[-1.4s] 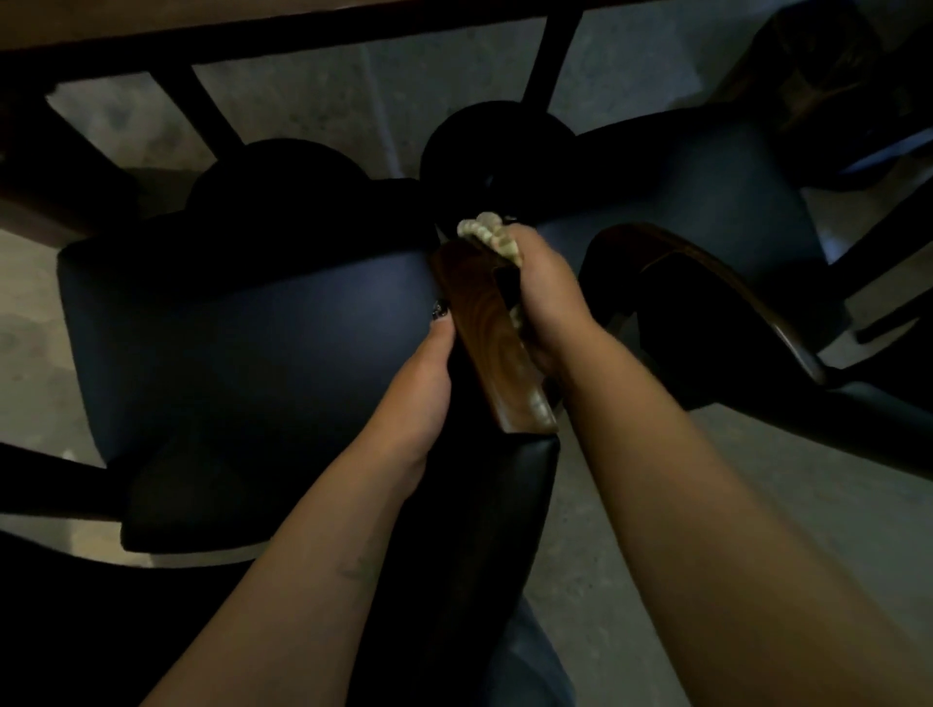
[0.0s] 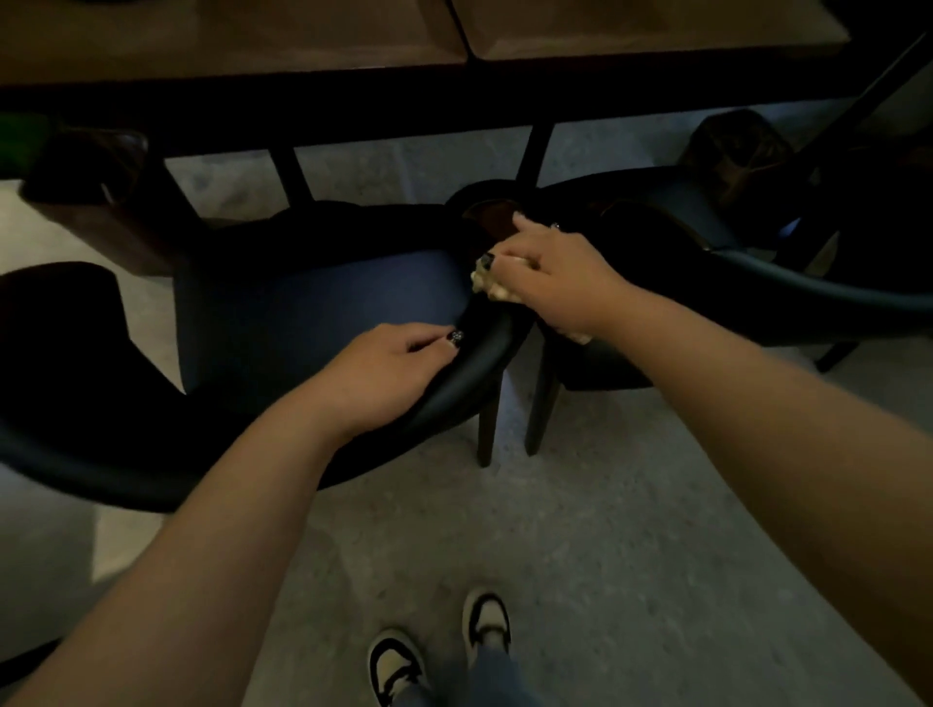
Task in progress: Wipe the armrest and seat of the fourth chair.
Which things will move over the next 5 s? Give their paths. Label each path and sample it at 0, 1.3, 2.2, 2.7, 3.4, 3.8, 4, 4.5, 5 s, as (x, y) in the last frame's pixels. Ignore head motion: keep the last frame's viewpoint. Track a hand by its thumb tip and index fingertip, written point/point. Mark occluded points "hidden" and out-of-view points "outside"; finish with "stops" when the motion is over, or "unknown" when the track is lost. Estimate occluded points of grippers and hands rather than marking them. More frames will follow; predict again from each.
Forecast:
checkered cleaning cloth: (496, 283) (494, 288) (500, 259) (491, 280) (307, 441) (236, 456) (129, 386) (35, 498) (512, 354)
left hand: (459, 336)/(476, 334) (489, 404)/(456, 377) (485, 390)/(457, 363) (492, 392)/(466, 362) (78, 388)/(134, 403) outside outside outside/(31, 356) (435, 431)/(395, 422)
right hand: (499, 265)/(501, 294) (510, 268)/(492, 306) (510, 241)/(495, 261) (506, 251)/(492, 293) (302, 431)/(328, 446) outside outside (60, 511)/(64, 477) (530, 377)/(511, 357)

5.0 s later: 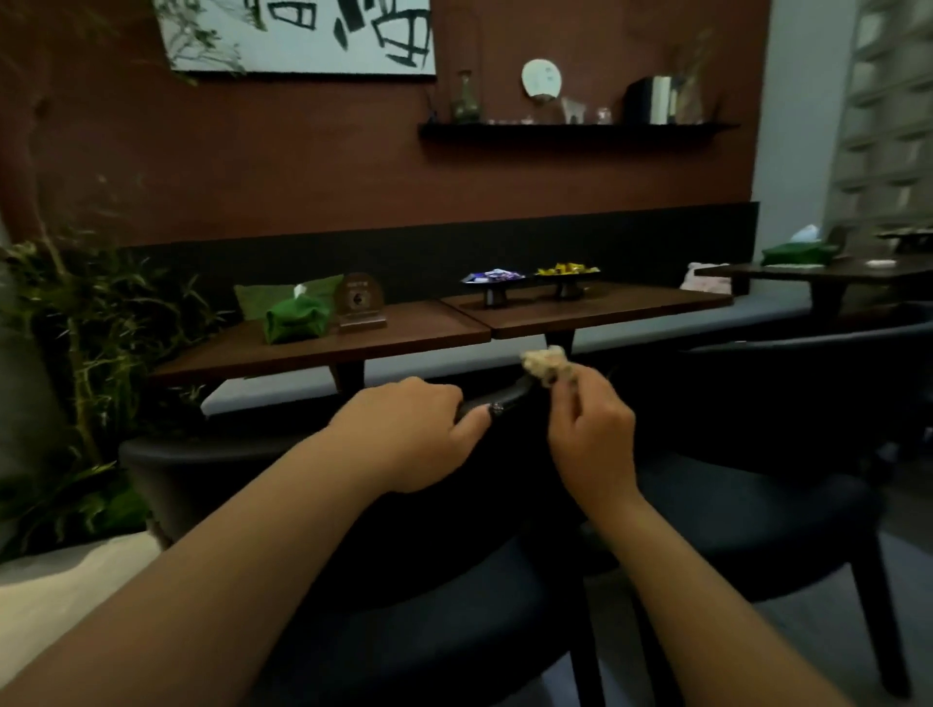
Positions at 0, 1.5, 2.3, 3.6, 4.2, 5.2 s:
checkered cleaning cloth: (545, 364) (578, 401) (575, 410) (564, 443) (559, 464) (560, 408)
left hand: (495, 406)/(463, 435) (556, 373)/(560, 388) (561, 370)/(564, 390) (575, 328)/(555, 364) (576, 327)/(554, 359) (569, 370)/(559, 383)
right hand: (563, 372)/(548, 379) (567, 397)/(557, 389) (566, 418)/(574, 400) (558, 460)/(569, 428) (554, 476)/(563, 452) (551, 442)/(577, 401)

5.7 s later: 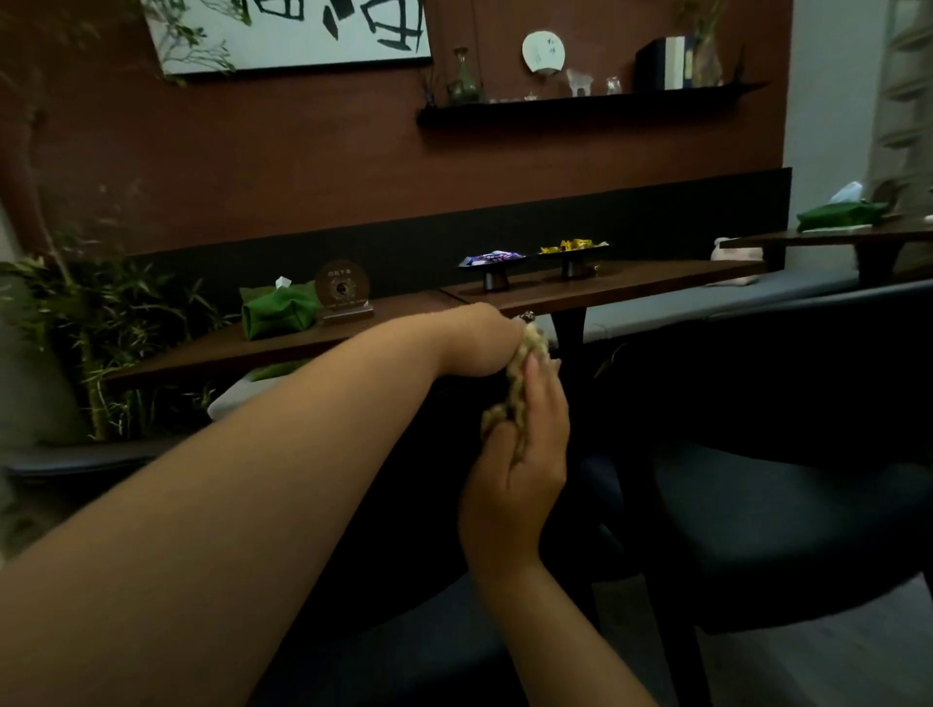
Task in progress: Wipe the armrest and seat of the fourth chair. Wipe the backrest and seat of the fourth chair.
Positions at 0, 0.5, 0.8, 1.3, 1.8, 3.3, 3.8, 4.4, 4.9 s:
checkered cleaning cloth: (519, 376) (484, 376) (490, 361) (382, 541) (386, 588) (217, 563) (125, 507) (94, 529) (27, 488)
left hand: (521, 328)/(511, 346) (427, 366)/(395, 423) (416, 361)/(387, 416) (305, 474)/(223, 404) (132, 549)/(112, 554) (135, 637)/(251, 592) (140, 637)/(249, 591) (20, 703)/(166, 622) (27, 691)/(168, 611)
right hand: (507, 418)/(527, 356) (487, 424)/(491, 370) (476, 422)/(464, 372) (425, 541)/(372, 540) (422, 610)/(379, 602) (216, 606)/(181, 580) (123, 552)/(94, 520) (97, 597)/(90, 548) (43, 552)/(48, 505)

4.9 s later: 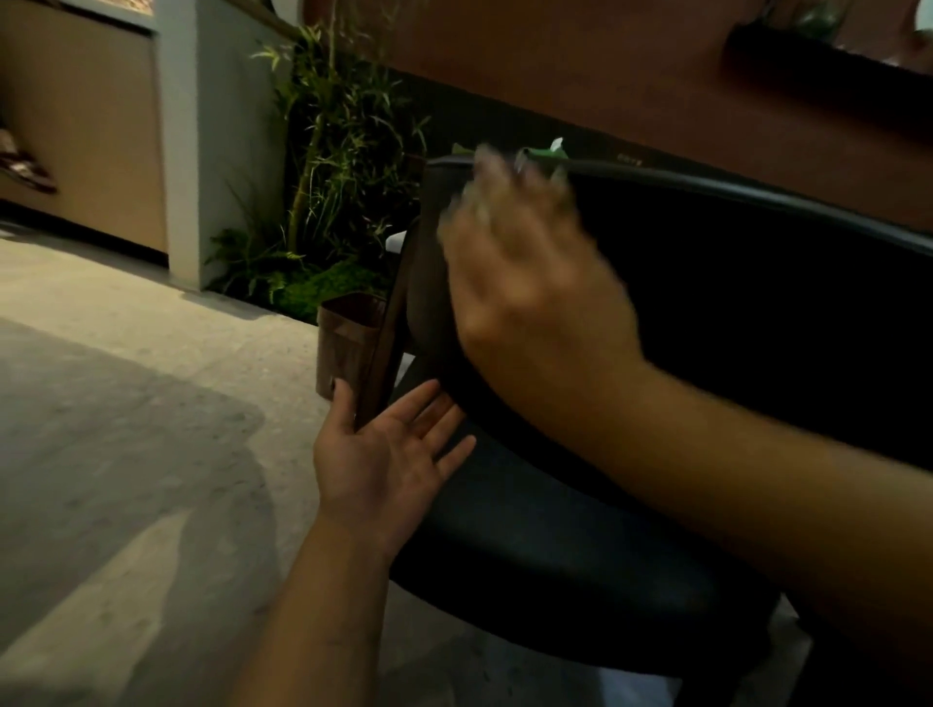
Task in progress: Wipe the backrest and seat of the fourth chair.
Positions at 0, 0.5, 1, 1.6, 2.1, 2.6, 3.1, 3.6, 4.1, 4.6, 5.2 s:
checkered cleaning cloth: (496, 189) (448, 160) (467, 135) (378, 464) (406, 484) (470, 536) (659, 590) (778, 654) (656, 590) (364, 481) (371, 501)
left hand: (351, 376)/(447, 382) (328, 390)/(421, 387) (288, 424)/(364, 423) (293, 499)/(331, 505) (377, 500)/(402, 501) (401, 507)/(408, 526) (494, 554)/(499, 570) (497, 557)/(513, 581) (384, 501)/(416, 526) (276, 520)/(316, 558) (319, 527)/(329, 545)
right hand: (484, 260)/(482, 221) (413, 232)/(420, 163) (384, 214)/(428, 178) (381, 497)/(369, 465) (392, 509)/(395, 475) (482, 578)/(465, 533) (679, 634)/(664, 581) (772, 660)/(755, 649) (643, 602)/(663, 573) (321, 542)/(317, 524) (352, 578)/(335, 568)

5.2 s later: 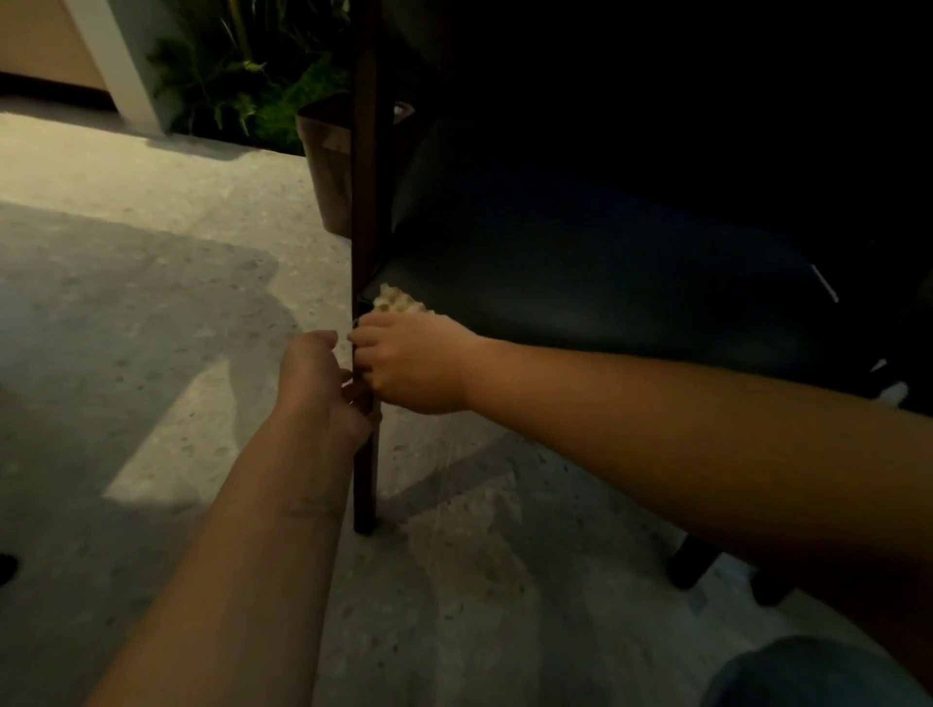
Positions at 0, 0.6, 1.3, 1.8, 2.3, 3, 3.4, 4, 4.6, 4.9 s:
checkered cleaning cloth: (395, 302) (438, 308) (536, 375) (869, 424) (760, 430) (840, 427) (835, 419) (774, 422) (625, 420) (552, 406)
left hand: (341, 332)/(361, 354) (408, 307)/(426, 329) (467, 321)/(460, 347) (520, 318)/(520, 336) (516, 315)/(523, 335) (513, 322)/(515, 341) (513, 322)/(520, 344) (516, 324)/(522, 343) (513, 322)/(522, 347) (519, 320)/(534, 346)
right hand: (392, 382)/(372, 375) (432, 383)/(404, 378) (564, 430)/(548, 432) (905, 408)/(901, 381) (800, 419)/(794, 403) (827, 431)/(836, 411) (828, 439)/(863, 418) (774, 436)/(795, 413) (621, 433)/(636, 411) (553, 428)/(558, 395)

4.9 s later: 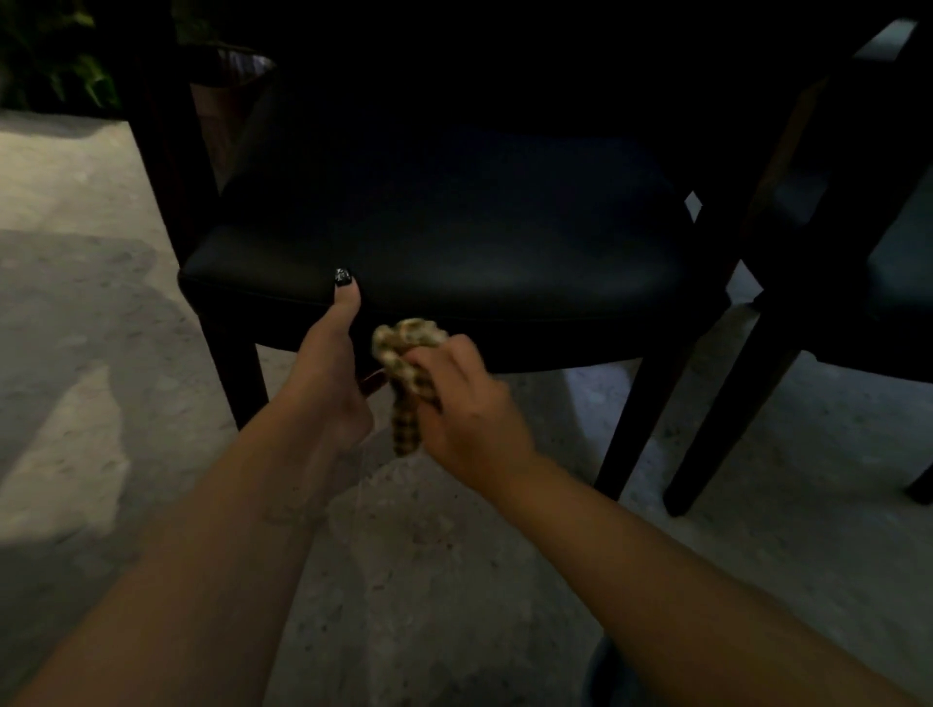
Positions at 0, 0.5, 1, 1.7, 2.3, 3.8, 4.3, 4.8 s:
checkered cleaning cloth: (407, 364) (421, 363) (519, 364) (669, 323) (721, 257) (503, 233) (300, 239) (402, 254)
left hand: (359, 277)/(390, 304) (361, 280)/(392, 314) (440, 291)/(437, 317) (438, 293)/(443, 314) (440, 293)/(452, 313) (315, 268)/(315, 295) (188, 315)/(290, 317) (230, 293)/(294, 299)
right hand: (411, 387)/(411, 352) (423, 391)/(422, 361) (549, 389)/(536, 361) (660, 343)/(683, 315) (722, 266)/(720, 275) (516, 238)/(521, 225) (247, 202)/(258, 188) (393, 254)/(406, 259)

